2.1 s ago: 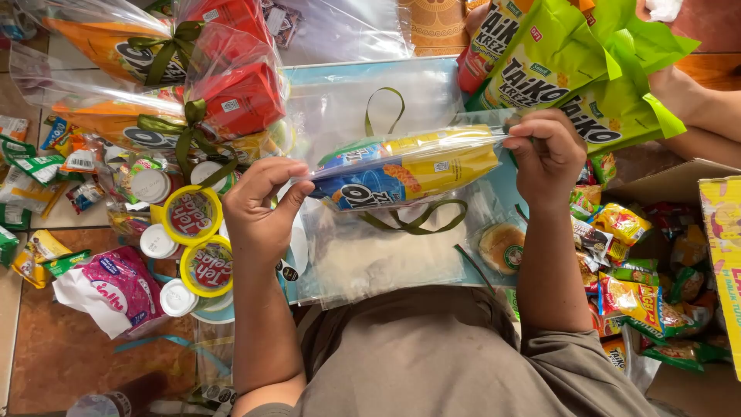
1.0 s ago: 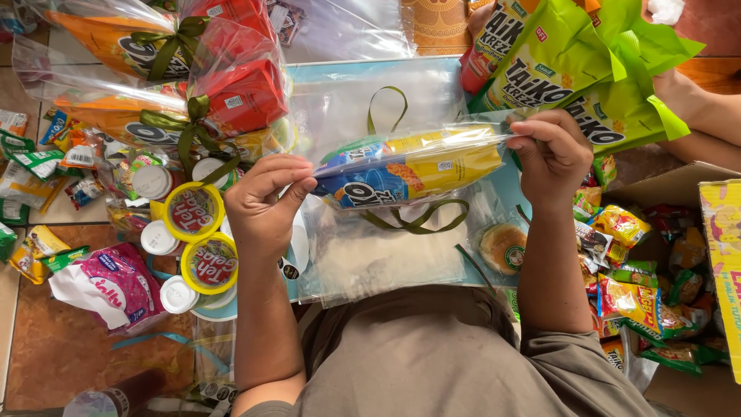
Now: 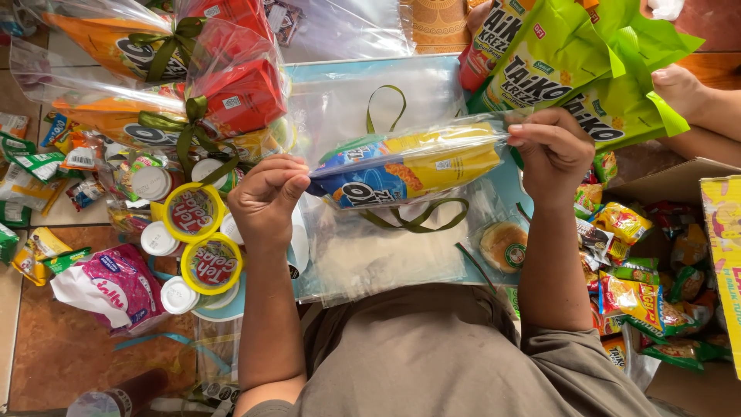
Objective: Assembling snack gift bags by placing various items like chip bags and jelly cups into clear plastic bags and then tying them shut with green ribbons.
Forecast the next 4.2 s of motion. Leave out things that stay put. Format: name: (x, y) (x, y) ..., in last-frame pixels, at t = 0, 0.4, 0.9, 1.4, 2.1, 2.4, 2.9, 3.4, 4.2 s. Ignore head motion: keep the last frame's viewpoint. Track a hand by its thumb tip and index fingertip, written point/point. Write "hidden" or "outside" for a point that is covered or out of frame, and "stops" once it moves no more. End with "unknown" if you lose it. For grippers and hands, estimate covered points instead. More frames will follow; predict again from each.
left hand: (312, 176)/(305, 173) (317, 179)/(306, 175) (314, 178)/(300, 179) (309, 175)/(321, 166) (316, 176)/(320, 164) (317, 176)/(319, 168) (318, 178)/(322, 171) (319, 178)/(322, 165) (320, 175)/(321, 173)
right hand: (509, 129)/(508, 131) (509, 129)/(509, 118) (509, 125)/(507, 125) (514, 131)/(508, 133) (508, 131)/(510, 128) (507, 133)/(509, 125) (513, 135)/(511, 124) (514, 136)/(516, 118) (511, 130)/(504, 121)

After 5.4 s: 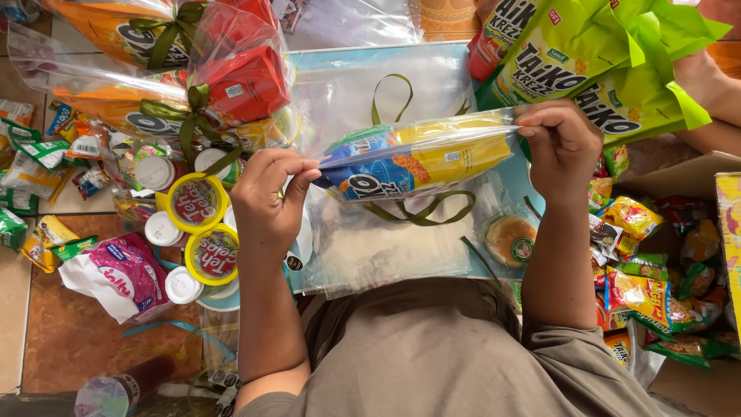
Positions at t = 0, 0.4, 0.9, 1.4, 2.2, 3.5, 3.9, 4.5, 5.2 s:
clear gift bag with blue and yellow snack packs: (415, 158) (415, 158) (416, 157) (414, 157) (411, 158) (401, 149) stops
left hand: (321, 172)/(312, 163) (318, 169)/(318, 171) (319, 166)/(321, 164) (315, 164)/(315, 150) (315, 170)/(313, 159) (289, 149)/(296, 143) (289, 154)/(295, 140) (428, 190)/(418, 165) (409, 173)/(406, 179)
right hand: (518, 123)/(523, 126) (524, 122)/(522, 126) (524, 126)/(525, 129) (523, 122)/(525, 124) (521, 125)/(519, 124) (505, 126)/(426, 114) (497, 127)/(423, 116) (491, 132)/(418, 118) (508, 112)/(455, 62)

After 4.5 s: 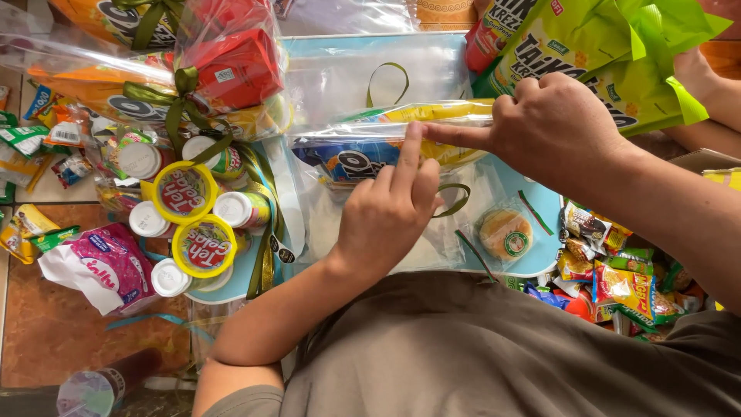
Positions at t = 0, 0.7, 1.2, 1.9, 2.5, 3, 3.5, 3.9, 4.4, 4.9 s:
left hand: (429, 185)/(420, 159) (410, 167)/(407, 173) (412, 160)/(399, 166) (399, 163)/(400, 166) (409, 162)/(401, 166) (401, 165)/(401, 169) (410, 159)/(402, 143) (406, 164)/(407, 152) (410, 158)/(405, 143) (408, 158)/(404, 149)
right hand: (494, 128)/(421, 112) (514, 107)/(463, 55) (506, 82)/(477, 56) (526, 105)/(533, 95) (525, 98)/(544, 42) (517, 106)/(505, 99) (359, 127)/(317, 47) (347, 110)/(276, 44) (315, 111)/(244, 55) unknown

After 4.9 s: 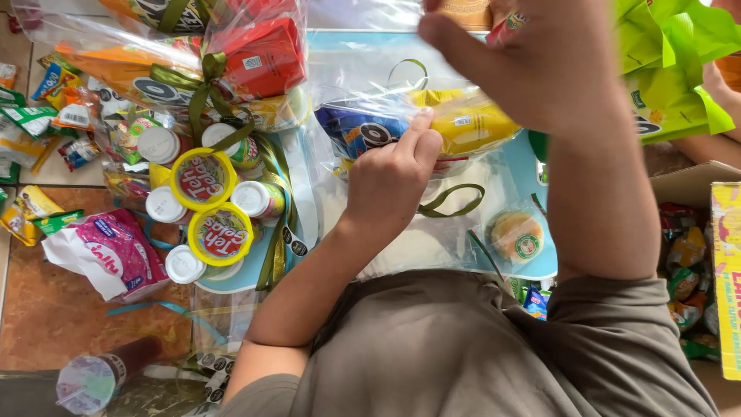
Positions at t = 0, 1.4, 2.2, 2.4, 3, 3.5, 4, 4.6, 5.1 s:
olive green ribbon: (446, 204) (446, 204) (446, 204) (446, 204) (446, 204) (424, 224) (470, 188) (487, 146) (469, 142)
left hand: (425, 150)/(422, 141) (417, 154)/(418, 153) (420, 168)/(428, 147) (416, 163)/(425, 139) (420, 152)/(431, 105) (435, 165)/(444, 121) (418, 163)/(422, 155) (416, 177)/(424, 152) (441, 180)/(431, 154)

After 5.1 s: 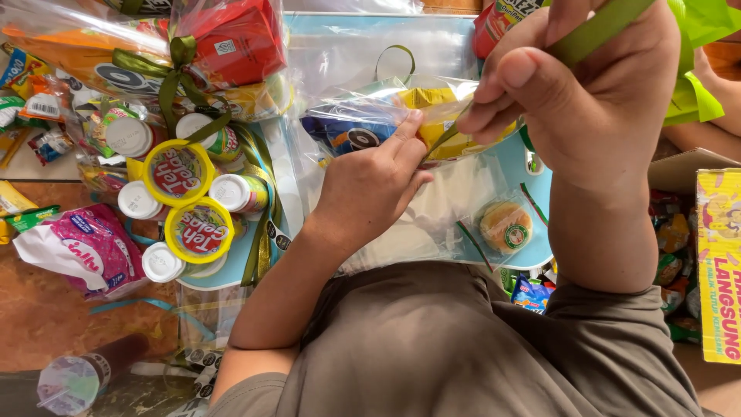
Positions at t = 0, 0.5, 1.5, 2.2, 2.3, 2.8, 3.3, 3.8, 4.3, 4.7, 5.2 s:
clear gift bag with blue and yellow snack packs: (408, 124) (419, 133) (413, 130) (408, 130) (409, 130) (411, 131) (413, 132) (418, 127) (432, 128) stops
olive green ribbon: (449, 132) (403, 118) (414, 95) (412, 96) (410, 96) (428, 111) (420, 124) (424, 108) (446, 131) stops
left hand: (425, 173)/(414, 146) (414, 183)/(416, 163) (419, 171)/(410, 163) (417, 163)/(407, 141) (417, 161)/(406, 135) (414, 155)/(408, 139) (417, 151)/(403, 150) (428, 135)/(422, 149) (424, 131)/(422, 119) (431, 123)/(421, 111) (433, 123)/(419, 121)
right hand: (511, 60)/(554, 38) outside (408, 46)/(404, 39) (473, 59)/(469, 48) (487, 57)/(479, 58) (474, 174)/(469, 161) (439, 209)/(423, 208) (422, 225)/(411, 217) (410, 220)/(399, 208) (436, 226)/(427, 217) (410, 246)/(397, 192)

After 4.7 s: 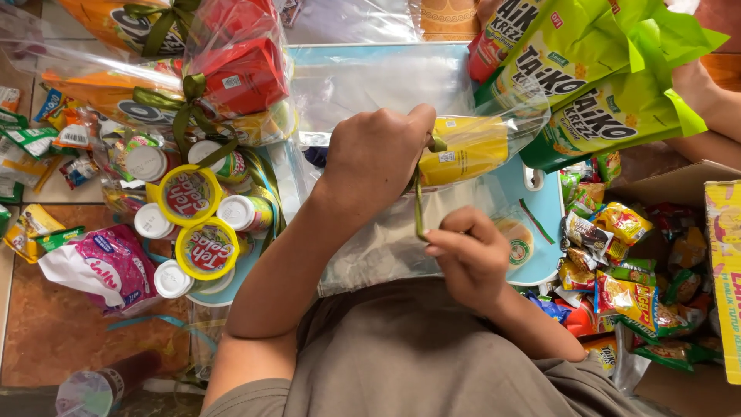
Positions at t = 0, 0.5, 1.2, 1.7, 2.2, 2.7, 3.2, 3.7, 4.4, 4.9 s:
olive green ribbon: (431, 148) (430, 153) (433, 166) (431, 172) (431, 168) (434, 154) (432, 154) (436, 140) (432, 149) (426, 137)
left hand: (422, 144)/(413, 134) (424, 144)/(410, 142) (418, 162)/(418, 156) (420, 165)/(425, 160) (419, 162)/(417, 158) (427, 154)/(413, 160) (429, 154)/(414, 164) (432, 155)/(416, 166) (427, 152)/(411, 165) (417, 139)/(407, 150)
right hand: (429, 241)/(420, 233) (402, 261)/(391, 210) (417, 187)/(415, 180) (421, 188)/(419, 185) (421, 192)/(423, 188) (424, 169)/(426, 169) (435, 167)/(431, 164) (441, 166)/(443, 155) (437, 177)/(443, 166) (421, 257)/(455, 262)

